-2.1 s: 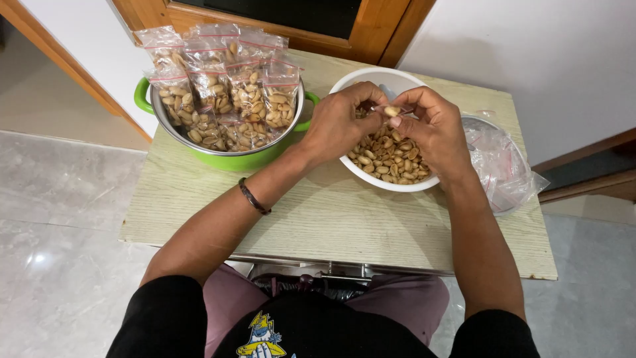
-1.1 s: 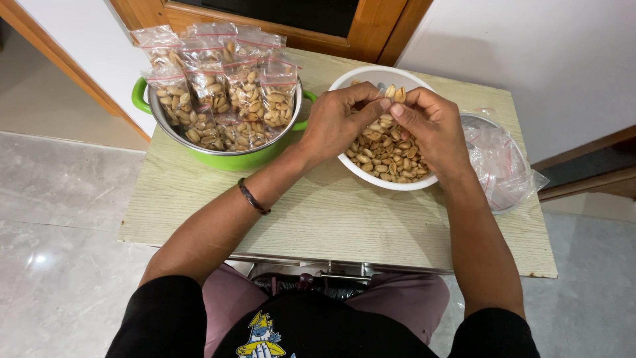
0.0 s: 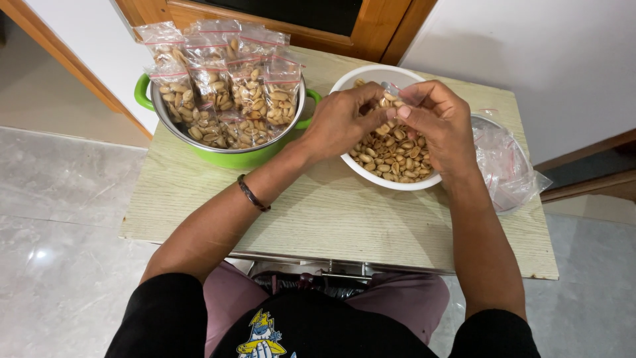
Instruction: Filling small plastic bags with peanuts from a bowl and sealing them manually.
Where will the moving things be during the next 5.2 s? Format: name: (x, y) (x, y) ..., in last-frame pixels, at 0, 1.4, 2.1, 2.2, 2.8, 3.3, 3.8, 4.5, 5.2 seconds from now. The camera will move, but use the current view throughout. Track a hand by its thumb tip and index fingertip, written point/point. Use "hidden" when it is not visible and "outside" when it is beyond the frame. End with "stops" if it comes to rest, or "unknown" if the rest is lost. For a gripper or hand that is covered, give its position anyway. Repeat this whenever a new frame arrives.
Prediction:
left hand: (391, 113)/(391, 107) (393, 120)/(392, 90) (388, 115)/(388, 100) (388, 115)/(389, 100) (391, 117)/(391, 103) (391, 108)/(390, 95) (391, 119)/(390, 90) (388, 114)/(390, 100) (393, 111)/(392, 94)
right hand: (399, 110)/(404, 95) (395, 115)/(408, 95) (394, 117)/(401, 102) (395, 115)/(401, 103) (410, 99)/(411, 91) (396, 114)/(402, 97) stops

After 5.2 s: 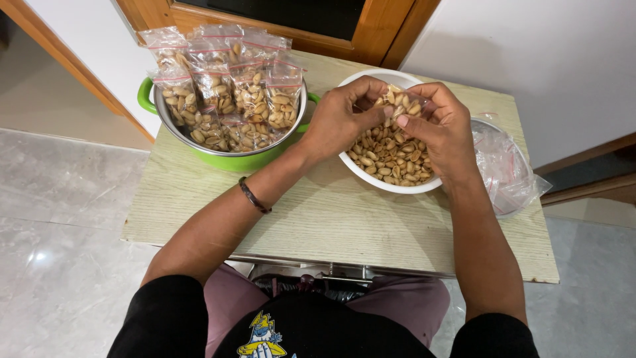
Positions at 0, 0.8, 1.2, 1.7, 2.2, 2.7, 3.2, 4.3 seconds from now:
small clear zip bag of peanuts: (400, 102) (396, 99) (394, 100) (394, 104) (394, 106) (395, 113) (396, 115) (391, 96)
left hand: (393, 115)/(393, 98) (386, 95)/(387, 85) (384, 94)/(387, 86) (387, 97)/(388, 90) (387, 99)/(387, 94) (387, 106)/(389, 99) (388, 110)/(390, 102) (379, 89)/(378, 86)
right hand: (397, 118)/(408, 95) (406, 109)/(409, 96) (409, 107)/(410, 102) (404, 110)/(408, 102) (403, 117)/(406, 109) (404, 123)/(406, 111) (407, 124)/(413, 113) (421, 102)/(432, 95)

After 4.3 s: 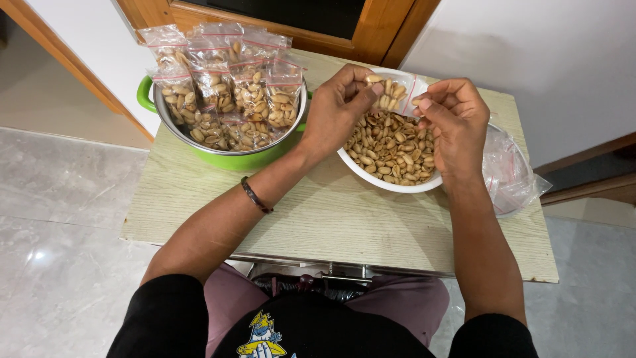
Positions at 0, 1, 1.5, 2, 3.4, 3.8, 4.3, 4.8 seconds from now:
small clear zip bag of peanuts: (392, 94) (402, 116) (402, 100) (399, 102) (393, 97) stops
left hand: (379, 88)/(378, 85) (390, 127)/(394, 112) (394, 120)/(395, 108) (390, 114)/(393, 106) (390, 117)/(380, 113) (388, 116)/(381, 110) (390, 118)/(386, 104) (388, 114)/(381, 112)
right hand: (421, 100)/(432, 94) (420, 97)/(420, 98) (405, 112)/(411, 105) (397, 117)/(406, 104) (395, 119)/(399, 108) (390, 124)/(397, 115) (389, 123)/(395, 115) (394, 117)/(399, 112)

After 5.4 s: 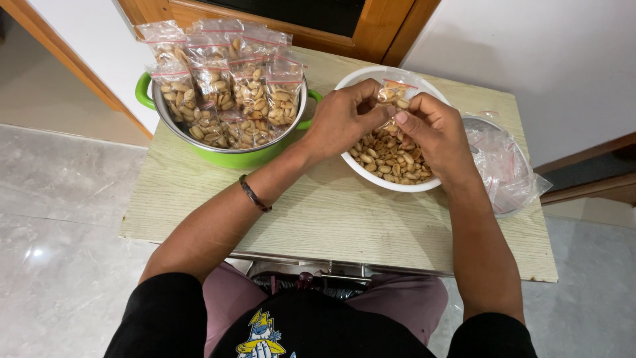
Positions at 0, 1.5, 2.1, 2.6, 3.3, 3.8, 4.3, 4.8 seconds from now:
small clear zip bag of peanuts: (394, 102) (392, 119) (398, 108) (404, 101) (397, 112) (398, 106) (399, 126) (399, 127)
right hand: (396, 115)/(400, 121) (403, 106)/(401, 118) (406, 109)/(408, 115) (417, 105)/(421, 97) (409, 107)/(411, 94) (405, 106)/(403, 108) (401, 105)/(400, 108) (406, 103)/(399, 112)

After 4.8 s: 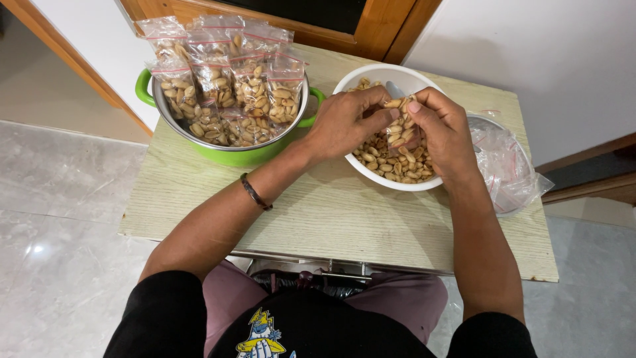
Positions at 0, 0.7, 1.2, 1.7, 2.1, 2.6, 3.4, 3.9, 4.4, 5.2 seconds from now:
small clear zip bag of peanuts: (401, 125) (398, 126) (396, 125) (393, 123) (391, 112) (396, 108) (397, 98) (394, 92) (398, 122) (391, 111)
left hand: (392, 114)/(389, 118) (393, 113)/(390, 116) (389, 106)/(387, 115) (392, 104)/(391, 107) (390, 92)/(390, 97) (391, 106)/(390, 86) (392, 102)/(391, 76) (390, 103)/(382, 67) (397, 147)/(408, 88) (400, 132)/(398, 90)
right hand: (408, 101)/(402, 110) (406, 104)/(406, 107) (413, 103)/(402, 111) (412, 104)/(403, 113) (394, 122)/(395, 117) (398, 113)/(404, 117) (391, 120)/(395, 106) (420, 100)/(437, 83) (422, 103)/(441, 80) (416, 107)/(425, 86)

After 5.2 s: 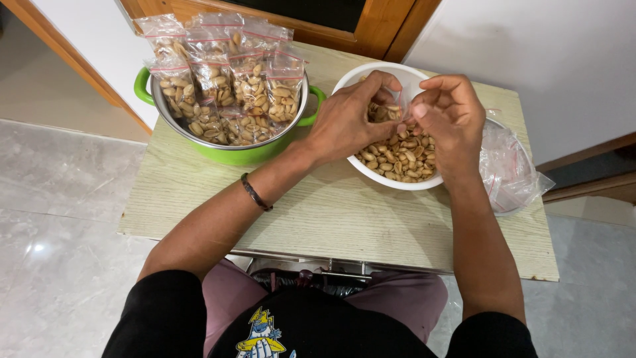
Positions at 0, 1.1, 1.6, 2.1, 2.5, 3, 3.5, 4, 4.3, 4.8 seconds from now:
small clear zip bag of peanuts: (392, 109) (397, 101) (398, 92) (401, 93) (401, 93) (396, 93) (376, 71) (222, 62) (220, 76) hidden
left hand: (400, 130)/(398, 88) (402, 112)/(388, 105) (395, 109)/(391, 91) (389, 108)/(392, 91) (390, 110)/(392, 90) (396, 112)/(387, 102) (378, 80)/(356, 85) (225, 78)/(207, 68) (227, 92)/(218, 81) (221, 92)/(204, 59)
right hand: (416, 105)/(426, 85) (400, 117)/(421, 81) (395, 118)/(412, 83) (401, 117)/(417, 82) (397, 119)/(416, 85) (399, 120)/(413, 84) (408, 102)/(410, 81) (419, 102)/(419, 84) stops

